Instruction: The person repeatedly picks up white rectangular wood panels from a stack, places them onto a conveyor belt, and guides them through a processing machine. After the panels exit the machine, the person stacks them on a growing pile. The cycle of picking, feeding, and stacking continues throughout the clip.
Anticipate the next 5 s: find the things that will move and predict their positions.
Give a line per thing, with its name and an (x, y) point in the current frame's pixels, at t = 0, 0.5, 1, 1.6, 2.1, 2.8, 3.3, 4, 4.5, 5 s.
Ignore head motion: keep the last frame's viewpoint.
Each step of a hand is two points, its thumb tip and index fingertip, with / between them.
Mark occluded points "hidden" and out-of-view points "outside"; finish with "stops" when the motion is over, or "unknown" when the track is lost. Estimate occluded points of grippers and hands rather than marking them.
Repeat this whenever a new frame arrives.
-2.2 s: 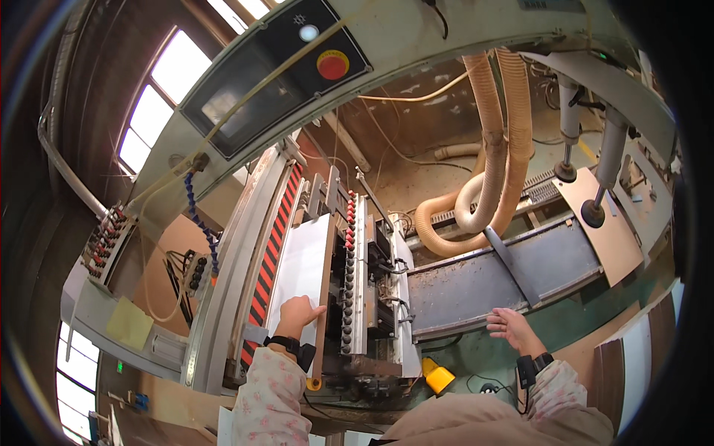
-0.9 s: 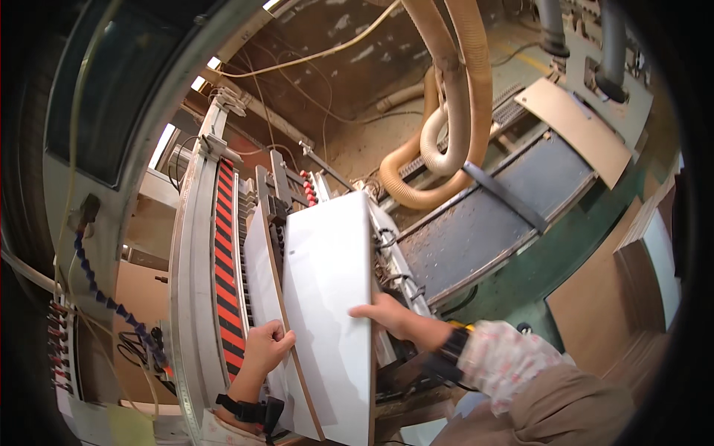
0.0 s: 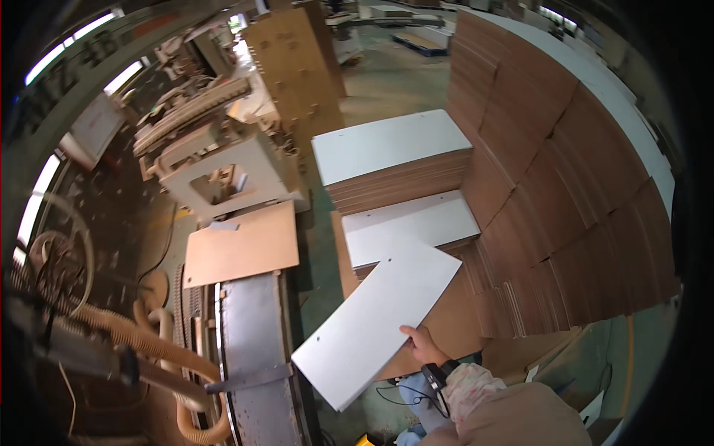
bunch of white drilled panels: (377, 318) (411, 240) (411, 234) (399, 228) (371, 228) hidden hidden hidden hidden hidden
left hand: outside outside outside outside outside outside/(509, 442) (545, 422)/(541, 417) (522, 445)/(516, 444) stops
right hand: (404, 330)/(401, 325) (426, 255)/(428, 253) (425, 250)/(429, 257) (360, 270)/(355, 266) (374, 260)/(359, 255) outside outside outside outside outside

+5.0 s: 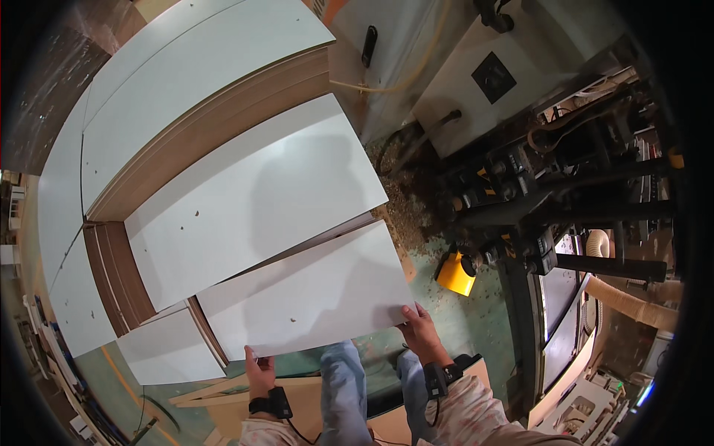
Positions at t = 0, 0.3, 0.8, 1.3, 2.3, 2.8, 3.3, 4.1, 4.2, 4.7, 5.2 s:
bunch of white wood panels: (305, 295) (312, 297) (522, 417) (625, 332) (634, 132) (630, 116) (616, 121) (619, 138) (621, 146) (634, 145) (599, 118)
left hand: (244, 347)/(254, 345) (243, 350)/(251, 346) (315, 415)/(321, 406) outside (676, 241)/(659, 257) unknown
right hand: (404, 308)/(402, 297) (410, 323)/(418, 315) unknown

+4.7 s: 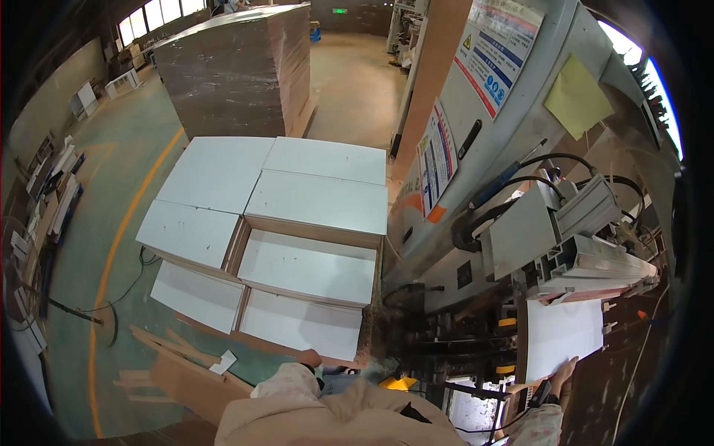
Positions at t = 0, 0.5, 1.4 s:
bunch of white wood panels: (563, 334) (535, 313) (537, 285)
left hand: (323, 358)/(317, 359) (324, 375)/(319, 370) (553, 352)/(554, 338)
right hand: (576, 357)/(573, 355) outside outside

